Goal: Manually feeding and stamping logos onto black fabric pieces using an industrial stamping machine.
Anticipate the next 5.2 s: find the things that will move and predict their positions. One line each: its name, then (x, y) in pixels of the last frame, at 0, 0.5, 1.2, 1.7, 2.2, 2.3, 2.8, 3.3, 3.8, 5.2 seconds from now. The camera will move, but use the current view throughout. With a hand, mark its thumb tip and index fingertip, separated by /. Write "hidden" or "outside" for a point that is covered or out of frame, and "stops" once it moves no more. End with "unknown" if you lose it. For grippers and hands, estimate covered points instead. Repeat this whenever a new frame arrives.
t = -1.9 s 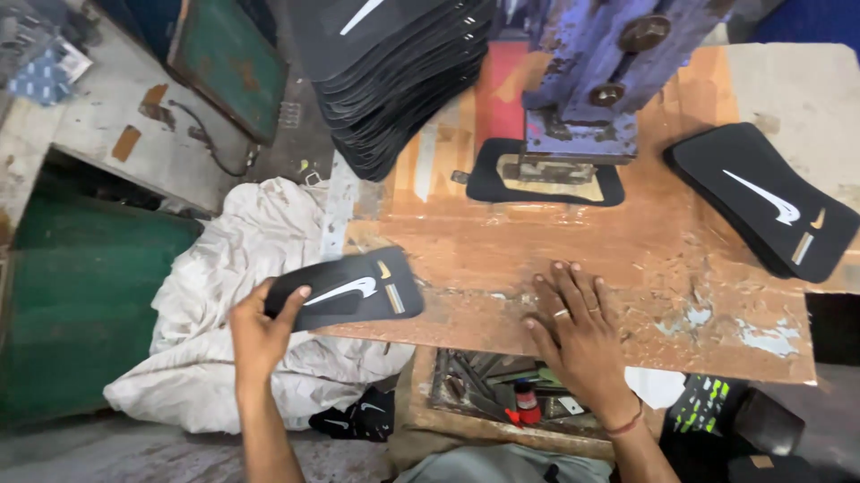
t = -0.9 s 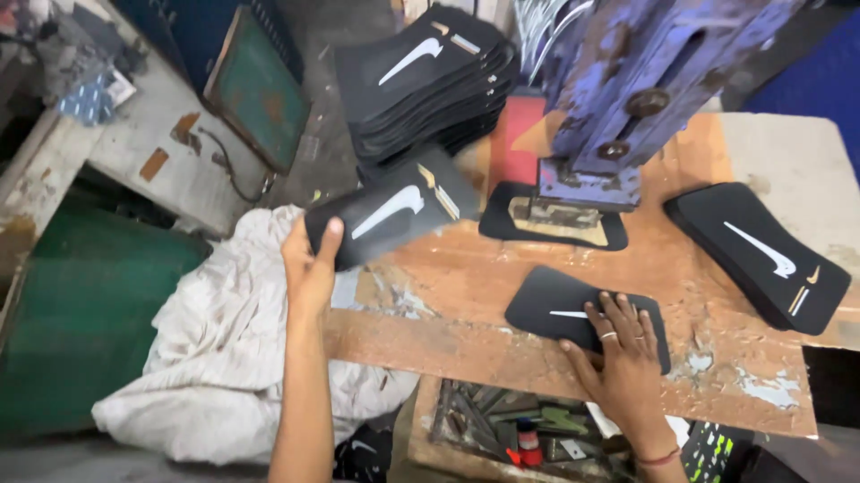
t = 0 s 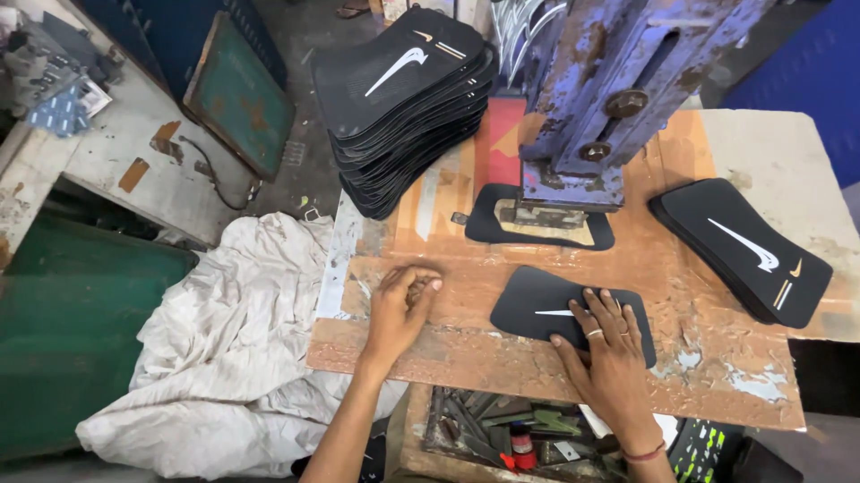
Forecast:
black fabric piece with white logo: (539, 225) (542, 218) (385, 298) (396, 295) (366, 213) (362, 110) (406, 65) stops
black fabric piece with white logo: (571, 315) (567, 317) (544, 220) (541, 228) stops
black fabric piece with white logo: (744, 248) (744, 248) (744, 248) (744, 248) (744, 248) (744, 248) (744, 248) (579, 313) (560, 313) (548, 229)
left hand: (435, 282)/(433, 274) (478, 217)/(470, 199) (456, 236)/(471, 212) (390, 278)/(355, 237) (308, 219)/(307, 214) (306, 131)/(298, 112) (395, 247)/(392, 237) (428, 298)/(426, 293) (430, 301)/(424, 284) (458, 236)/(476, 218)
right hand: (555, 341)/(572, 305) (547, 344)/(566, 308) (490, 281)/(504, 232) (520, 347)/(530, 296) (530, 361)/(541, 318) (529, 362)/(539, 319) (618, 316)/(643, 284) (572, 341)/(591, 304) (537, 339)/(555, 309) (490, 288)/(504, 243)

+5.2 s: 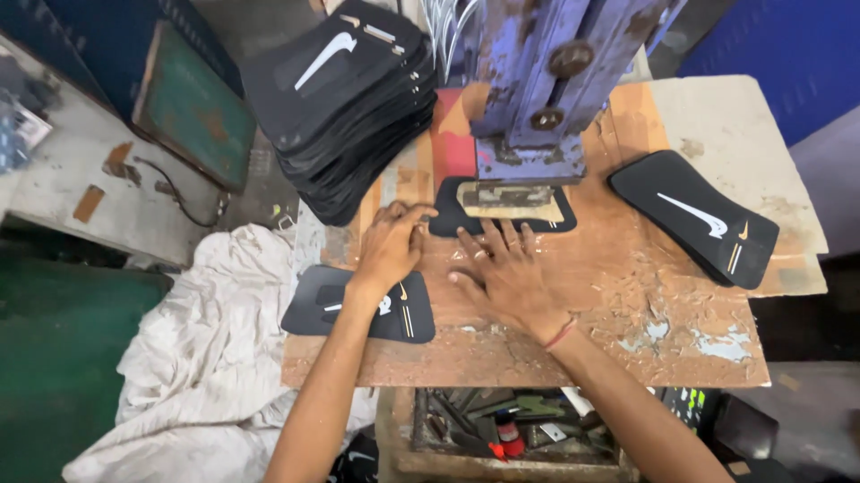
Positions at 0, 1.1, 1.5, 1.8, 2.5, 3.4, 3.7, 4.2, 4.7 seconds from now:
black fabric piece with white logo: (504, 212) (493, 212) (493, 212) (493, 212) (493, 212) (354, 304) (342, 304) (333, 312) (294, 111)
black fabric piece with white logo: (695, 216) (695, 216) (648, 204) (546, 299) (530, 296) (503, 227) (491, 206) stops
left hand: (417, 230)/(432, 209) (245, 98)/(182, 43) (405, 289)/(403, 275) (408, 290)/(404, 275) (401, 284)/(389, 260) (337, 280)/(324, 265) (404, 230)/(421, 209) (308, 310)/(274, 295) (232, 134)/(219, 114)
right hand: (455, 278)/(463, 231) (501, 348)/(508, 308) (652, 237)/(674, 202) (529, 328)/(543, 285) (509, 325)/(523, 287) (459, 307)/(468, 250) (448, 280)/(456, 229) (494, 351)/(497, 302) (494, 350)/(498, 307)

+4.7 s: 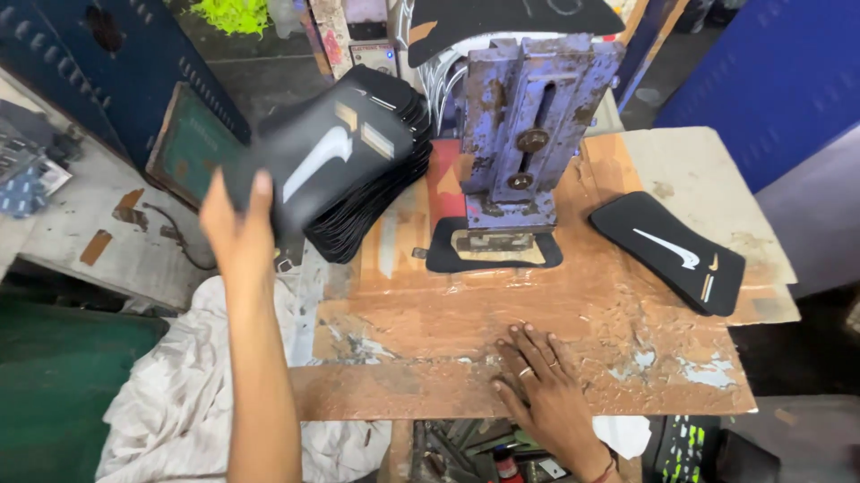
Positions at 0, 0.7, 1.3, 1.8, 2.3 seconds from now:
black fabric piece with white logo: (320, 161) (341, 122) stops
black fabric piece with white logo: (493, 250) (493, 250) (493, 250) (493, 250) (433, 279)
black fabric piece with white logo: (669, 251) (673, 236) (526, 319) (521, 321) (520, 325)
left hand: (267, 179)/(258, 163) (417, 330)/(411, 305) (415, 330)/(408, 305) (417, 286)/(398, 254) (378, 295)/(370, 279)
right hand: (498, 384)/(501, 341) (652, 265)/(683, 230) (510, 348)/(521, 321) (508, 352)/(518, 326) (475, 405)/(490, 345)

